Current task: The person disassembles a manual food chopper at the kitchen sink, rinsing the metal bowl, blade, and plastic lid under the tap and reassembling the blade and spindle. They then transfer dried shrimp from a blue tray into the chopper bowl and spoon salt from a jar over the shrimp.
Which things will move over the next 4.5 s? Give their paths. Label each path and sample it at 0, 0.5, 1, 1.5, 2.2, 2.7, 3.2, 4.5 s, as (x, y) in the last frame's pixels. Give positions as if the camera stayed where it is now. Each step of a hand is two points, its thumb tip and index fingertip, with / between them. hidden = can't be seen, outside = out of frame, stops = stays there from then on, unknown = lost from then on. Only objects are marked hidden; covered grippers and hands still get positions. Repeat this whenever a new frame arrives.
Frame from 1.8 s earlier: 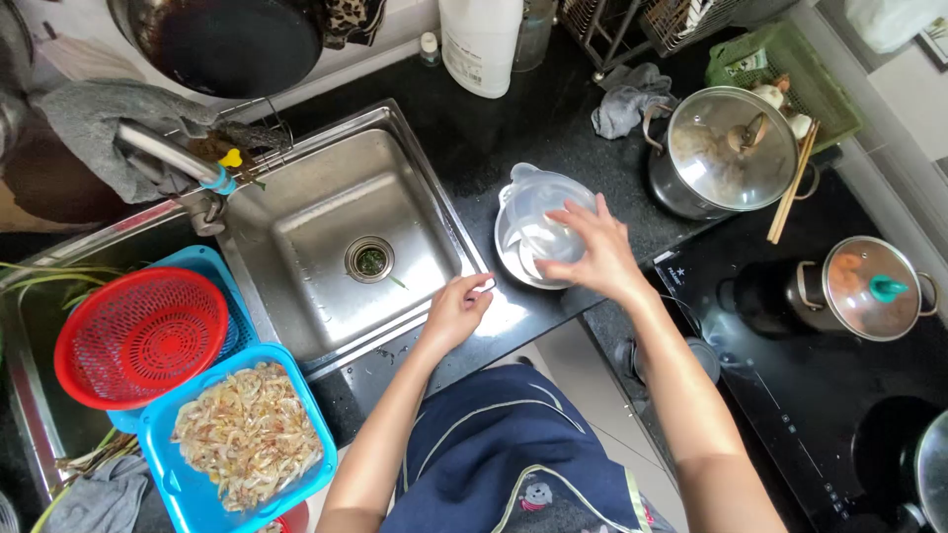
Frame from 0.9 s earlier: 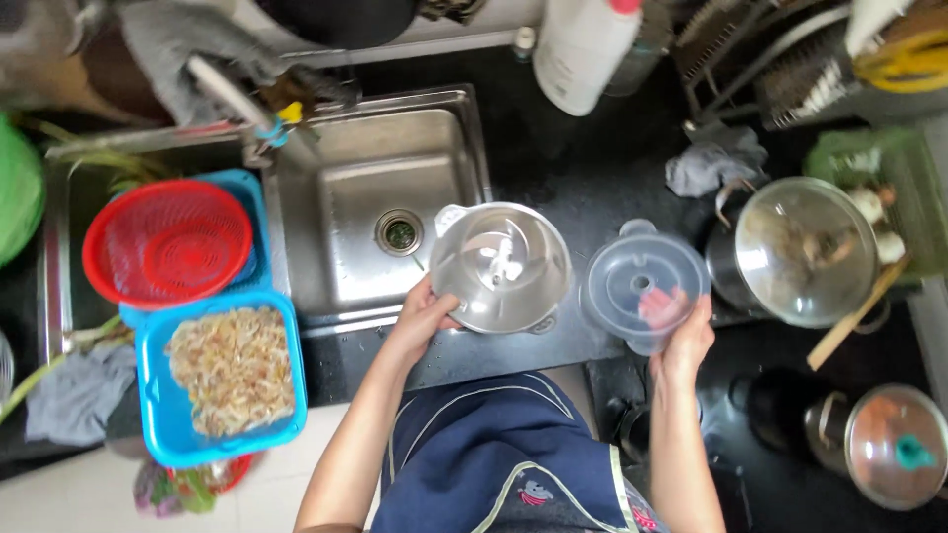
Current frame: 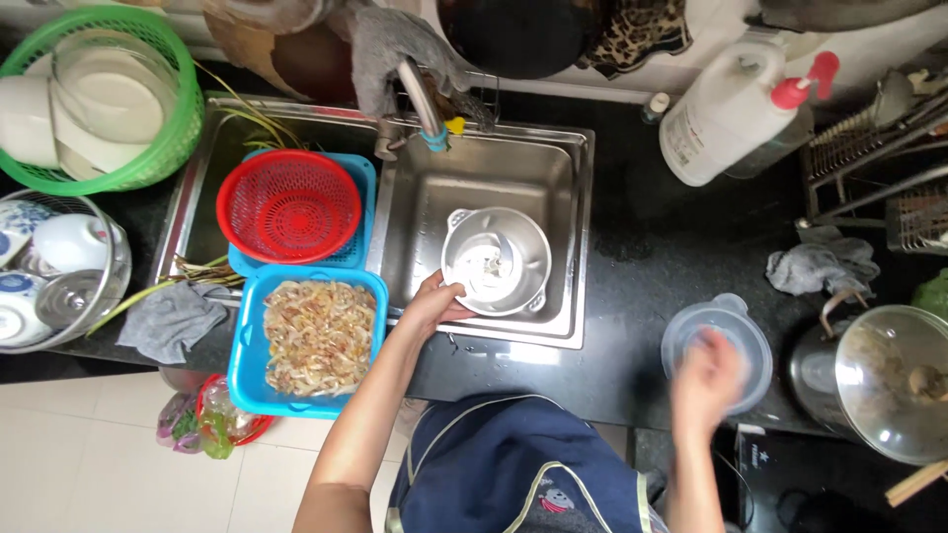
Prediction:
metal chopper bowl: (496, 262) (482, 215) (485, 183) (483, 181) (450, 186) (448, 193) (478, 212) (514, 235)
chopper blade with white spindle: (490, 265) (483, 229) (485, 198) (483, 195) (467, 205) (455, 212) (476, 224) (508, 245)
left hand: (462, 292)/(463, 271) (414, 182)/(407, 179) (406, 159)/(408, 139) (464, 176)/(459, 177) (467, 190)/(458, 200) (456, 187)/(449, 190) (407, 135)/(414, 135) (478, 274)/(480, 253)
right hand: (697, 348)/(712, 332) (517, 241)/(519, 218) (519, 214)/(522, 194) (513, 213)/(517, 190) (481, 215)/(483, 187) (481, 220)/(481, 188) (514, 239)/(511, 209) (551, 266)/(555, 243)

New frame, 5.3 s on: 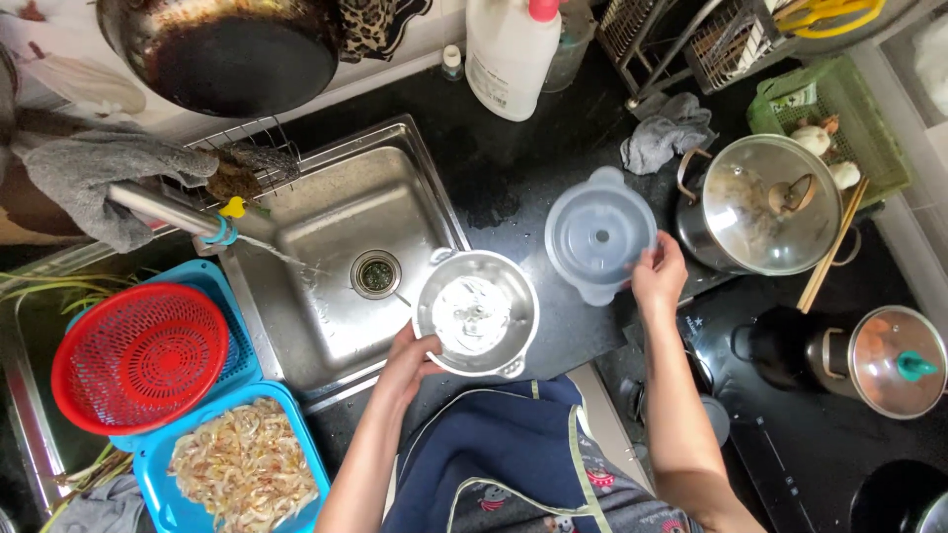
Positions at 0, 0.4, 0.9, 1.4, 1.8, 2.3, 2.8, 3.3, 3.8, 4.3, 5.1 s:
translucent plastic chopper lid: (600, 235) (526, 189) (434, 248) (372, 309) (384, 306) (378, 309) (410, 321) (400, 317) (410, 308) (395, 320) (371, 341)
metal chopper bowl: (476, 314) (511, 309) (530, 312) (530, 312) (524, 300) (449, 279) (377, 277) (379, 269) (361, 255) (354, 250) (386, 241)
chopper blade with white spindle: (472, 314) (509, 312) (519, 307) (528, 303) (515, 304) (438, 286) (369, 278) (374, 281) hidden hidden (374, 237)
left hand: (437, 346)/(440, 313) (474, 334)/(478, 304) (474, 356)/(427, 293) (368, 328)/(363, 315) (380, 323)/(372, 310) (386, 326)/(374, 312) (397, 312)/(390, 304) (377, 315)/(388, 308) (377, 299)/(360, 302) (382, 299)/(361, 289) (362, 321)/(334, 305)
right hand: (643, 253)/(656, 234) (577, 206)/(594, 175) (489, 247)/(490, 210) (559, 269)/(576, 226) (553, 309)/(549, 281) (510, 268)/(483, 217) (440, 250)/(396, 203) (445, 253)/(397, 208) (431, 257)/(374, 214) (423, 264)/(362, 234) (452, 233)/(423, 176)

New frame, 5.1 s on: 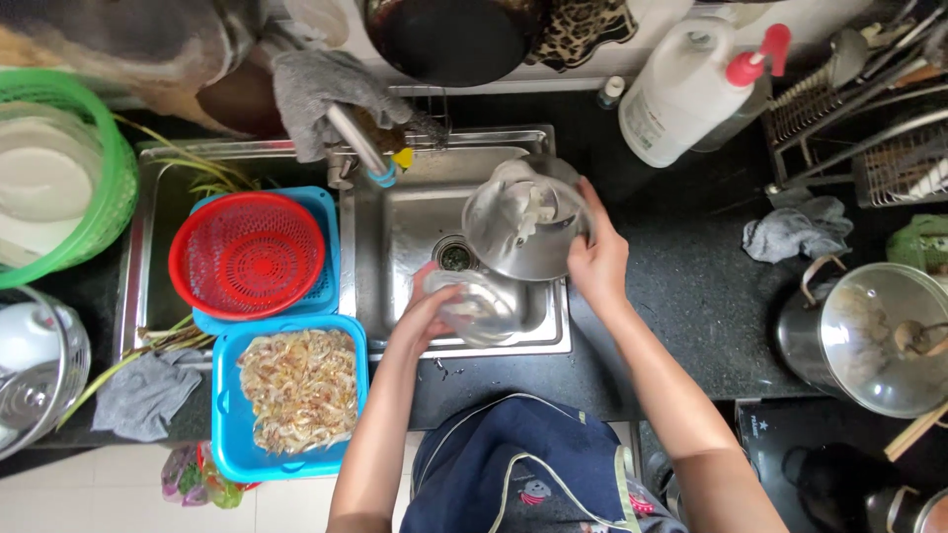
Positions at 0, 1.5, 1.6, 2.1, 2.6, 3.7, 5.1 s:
translucent plastic chopper lid: (471, 308) (632, 331) stops
metal chopper bowl: (527, 222) (589, 268) (569, 271) (515, 287) (586, 230) (621, 228) (621, 228)
chopper blade with white spindle: (527, 215) (588, 272) (567, 277) (510, 281) (450, 292) (452, 300) (453, 309)
left hand: (459, 288)/(433, 263) (471, 327)/(479, 323) (462, 310)/(464, 294) (499, 294)/(495, 282) (414, 289)/(415, 269) (432, 271)/(444, 254) (438, 283)/(453, 269)
right hand: (585, 236)/(584, 175) (622, 309)/(624, 276) (604, 307)/(607, 271) (557, 314)/(575, 252) (616, 268)/(636, 224) (630, 264)/(627, 258) (493, 305)/(483, 289)

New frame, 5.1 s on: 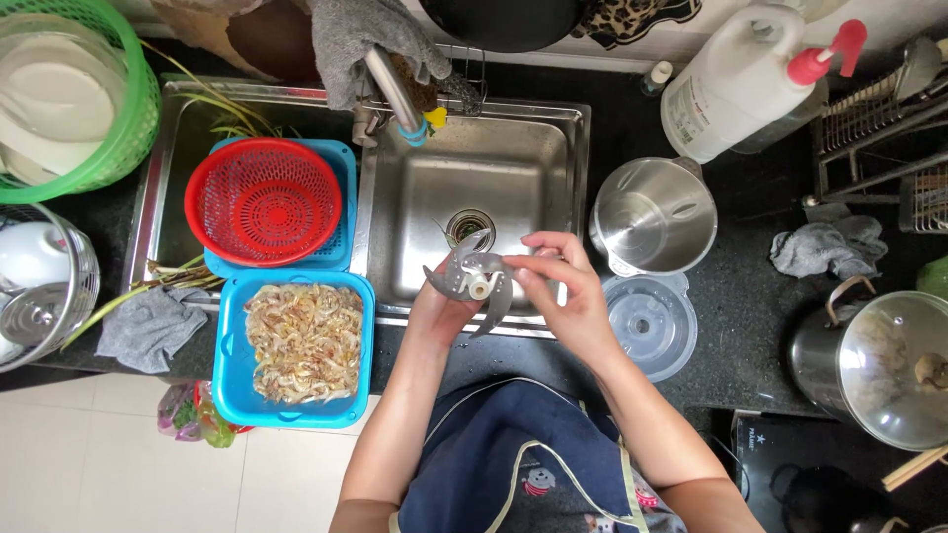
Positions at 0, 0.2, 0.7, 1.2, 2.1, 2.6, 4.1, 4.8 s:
chopper blade with white spindle: (474, 280) (474, 283) (477, 289) (463, 272) (525, 282) (532, 298) (557, 312) (547, 294)
left hand: (458, 252)/(474, 240) (458, 252)/(474, 237) (467, 262)/(464, 238) (438, 256)/(425, 212) (524, 357)/(556, 331) (506, 309)/(507, 290) (507, 327)/(514, 309) (497, 292)/(514, 261)
right hand: (516, 280)/(508, 263) (499, 309)/(497, 275) (491, 310)/(488, 286) (517, 288)/(528, 251) (587, 252)/(537, 251) (537, 282)/(524, 227) (539, 303)/(508, 259) (531, 281)/(513, 234)

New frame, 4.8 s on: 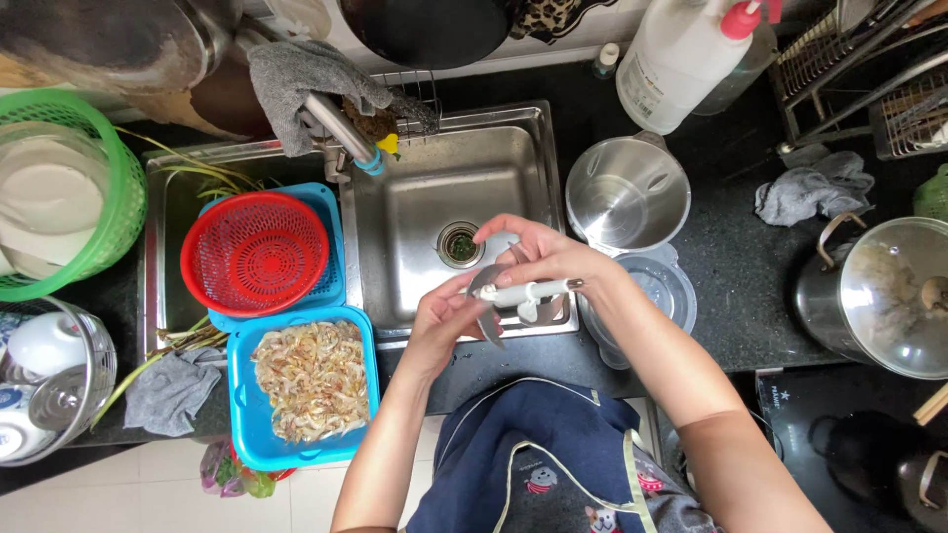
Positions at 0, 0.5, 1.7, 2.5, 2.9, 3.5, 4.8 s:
chopper blade with white spindle: (521, 295) (478, 261) (397, 199) (431, 202) (442, 211) (445, 216) (401, 238)
brown scrubbing cloth: (372, 121) (372, 121) (397, 73) (438, 246) (453, 249) (448, 265) (454, 283)
left hand: (473, 302)/(484, 269) (464, 289)/(465, 268) (398, 228)/(395, 220) (431, 242)/(426, 222) (443, 250)/(423, 223) (428, 249)/(432, 242) (398, 265)/(394, 249)
right hand: (502, 285)/(478, 242) (544, 222)/(541, 209) (432, 48)/(430, 43) (427, 236)/(428, 224) (440, 243)/(439, 223) (442, 260)/(431, 251) (500, 227)/(493, 218)

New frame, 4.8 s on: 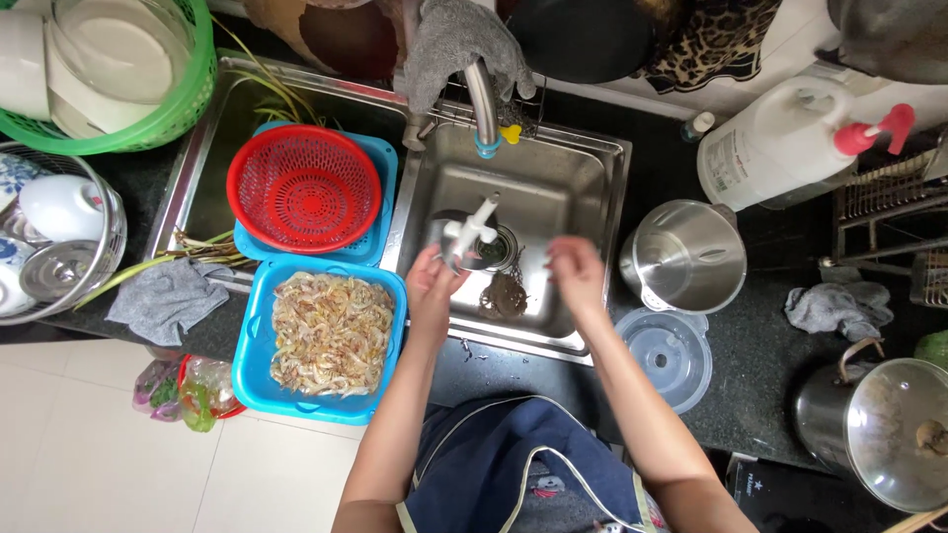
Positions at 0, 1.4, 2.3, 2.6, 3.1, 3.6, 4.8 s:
chopper blade with white spindle: (470, 234) (511, 233) (529, 254) (541, 257) (529, 265) (534, 264) (571, 247)
brown scrubbing cloth: (504, 295) (515, 275) (525, 281) (527, 286) (524, 291) (520, 295) (547, 299)
left hand: (458, 259)/(457, 242) (499, 284)/(496, 246) (504, 280)/(497, 245) (512, 298)/(498, 252) (513, 302)/(516, 282) (518, 306)/(517, 279) (522, 314)/(513, 304)
right hand: (556, 256)/(552, 246) (517, 281)/(516, 262) (545, 252)/(541, 242) (554, 251)/(550, 246) (542, 259)/(540, 253) (551, 258)/(544, 253) (591, 243)/(587, 235)

